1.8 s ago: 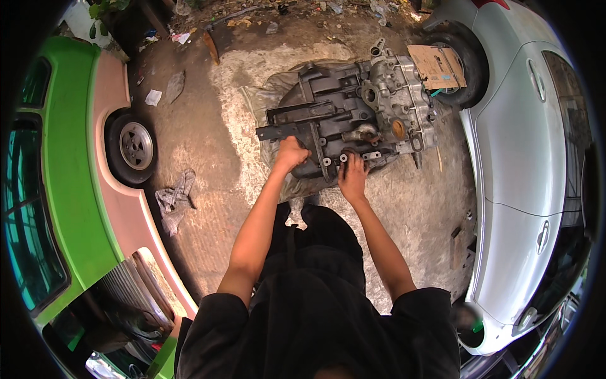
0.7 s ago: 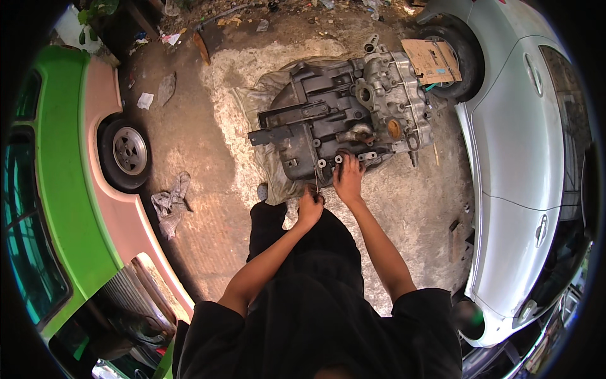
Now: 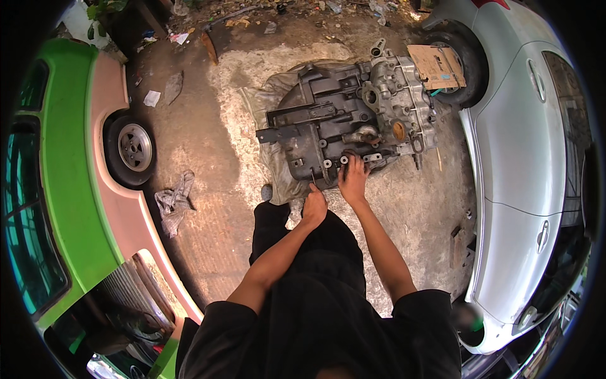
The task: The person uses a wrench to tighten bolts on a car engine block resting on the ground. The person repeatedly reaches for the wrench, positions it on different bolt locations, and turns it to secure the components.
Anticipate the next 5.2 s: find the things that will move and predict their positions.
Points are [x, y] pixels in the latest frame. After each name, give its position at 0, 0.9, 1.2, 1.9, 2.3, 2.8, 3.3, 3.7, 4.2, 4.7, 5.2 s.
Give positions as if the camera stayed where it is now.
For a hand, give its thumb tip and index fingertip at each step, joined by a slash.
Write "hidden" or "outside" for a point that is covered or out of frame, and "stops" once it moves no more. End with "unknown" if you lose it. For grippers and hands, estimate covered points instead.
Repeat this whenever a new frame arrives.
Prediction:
metal wrench: [313, 180] [297, 158] [297, 151] [314, 189] [320, 185] [325, 187] [310, 184] [295, 177] [299, 167] [308, 153] [301, 168]
left hand: [322, 199]/[309, 184] [307, 161]/[299, 164] [306, 153]/[299, 157] [320, 185]/[316, 185] [321, 196]/[321, 193] [328, 189]/[323, 188] [316, 193]/[308, 184] [298, 176]/[297, 180] [293, 155]/[294, 163] [301, 137]/[300, 143] [308, 164]/[307, 166]
right hand: [342, 169]/[348, 154] [341, 167]/[348, 154] [341, 168]/[348, 153] [341, 169]/[346, 154] [341, 169]/[348, 154] [344, 172]/[349, 154] [364, 172]/[361, 152] [361, 171]/[360, 150] stops

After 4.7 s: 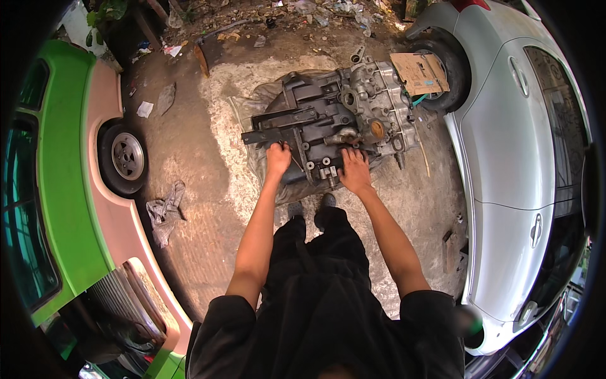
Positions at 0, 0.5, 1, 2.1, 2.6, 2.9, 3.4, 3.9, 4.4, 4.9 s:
metal wrench: [293, 158] [285, 171] [309, 189] [285, 176] [291, 159] [295, 155] [296, 180] [310, 190] [293, 181] [282, 159]
left hand: [286, 142]/[285, 148] [292, 167]/[292, 169] [311, 191]/[308, 191] [284, 181]/[281, 179] [288, 152]/[289, 158] [294, 146]/[292, 148] [299, 178]/[298, 177] [311, 191]/[308, 189] [292, 187]/[287, 180] [290, 155]/[286, 161]

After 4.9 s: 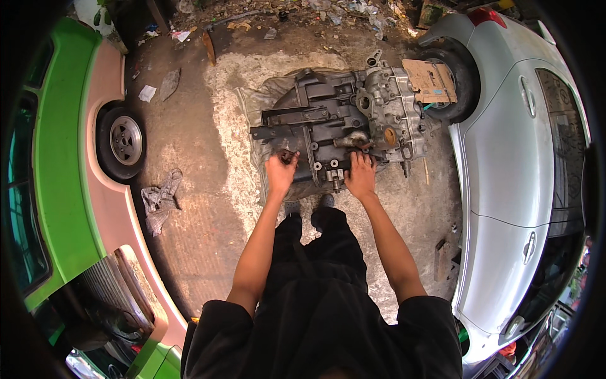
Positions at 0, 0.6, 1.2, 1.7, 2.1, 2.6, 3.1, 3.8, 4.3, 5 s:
metal wrench: [288, 156] [297, 145] [301, 144] [301, 194] [314, 192] [302, 184] [293, 178] [296, 148] [297, 144] [303, 197]
left hand: [297, 154]/[292, 159] [302, 145]/[298, 146] [303, 144]/[300, 146] [310, 191]/[310, 191] [313, 189]/[307, 182] [308, 192]/[296, 182] [294, 181]/[293, 179] [302, 149]/[299, 149] [304, 148]/[298, 149] [309, 196]/[307, 189]

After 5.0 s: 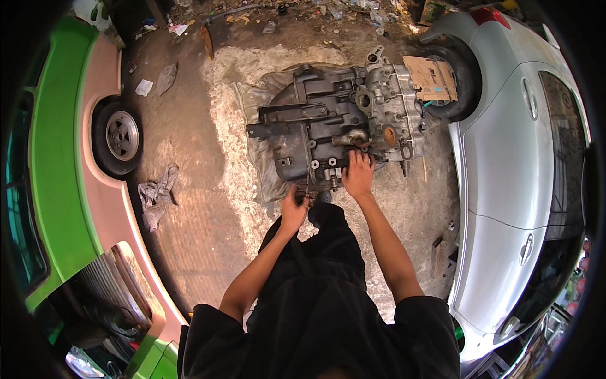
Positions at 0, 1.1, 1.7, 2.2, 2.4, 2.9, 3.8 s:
metal wrench: [300, 195] [302, 181] [286, 169] [293, 145] [295, 140] [299, 141] [307, 187]
left hand: [307, 194]/[305, 187] [305, 191]/[298, 179] [294, 167]/[291, 164] [300, 147]/[297, 147] [301, 144]/[296, 145] [303, 144]/[296, 145] [310, 190]/[298, 177]

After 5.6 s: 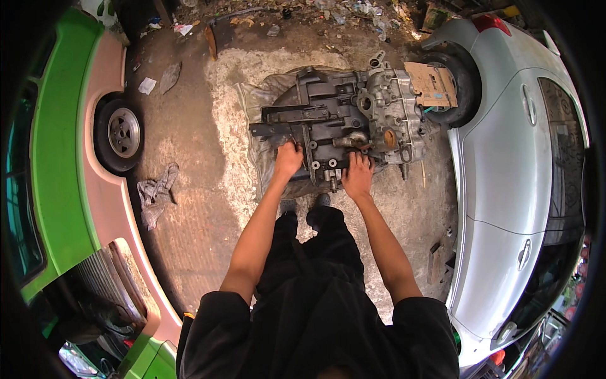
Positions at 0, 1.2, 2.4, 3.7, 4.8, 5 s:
metal wrench: [295, 143] [300, 144] [300, 184] [298, 142] [299, 150] [298, 184]
left hand: [300, 143]/[295, 146] [303, 145]/[297, 148] [306, 190]/[298, 179] [304, 147]/[295, 148] [305, 151]/[301, 151] [304, 181]/[300, 178]

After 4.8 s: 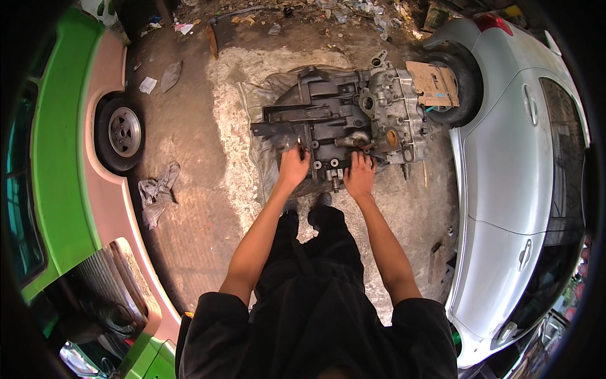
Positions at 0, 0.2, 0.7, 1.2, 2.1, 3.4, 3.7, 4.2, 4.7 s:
metal wrench: [301, 150] [300, 183] [313, 186] [292, 176] [297, 148] [296, 164] [308, 193] [311, 189] [310, 185]
left hand: [307, 150]/[303, 151] [306, 181]/[302, 178] [317, 190]/[309, 187] [296, 188]/[279, 177] [297, 141]/[292, 146] [303, 165]/[302, 164] [313, 209]/[317, 184] [316, 190]/[313, 186] [312, 192]/[306, 180]

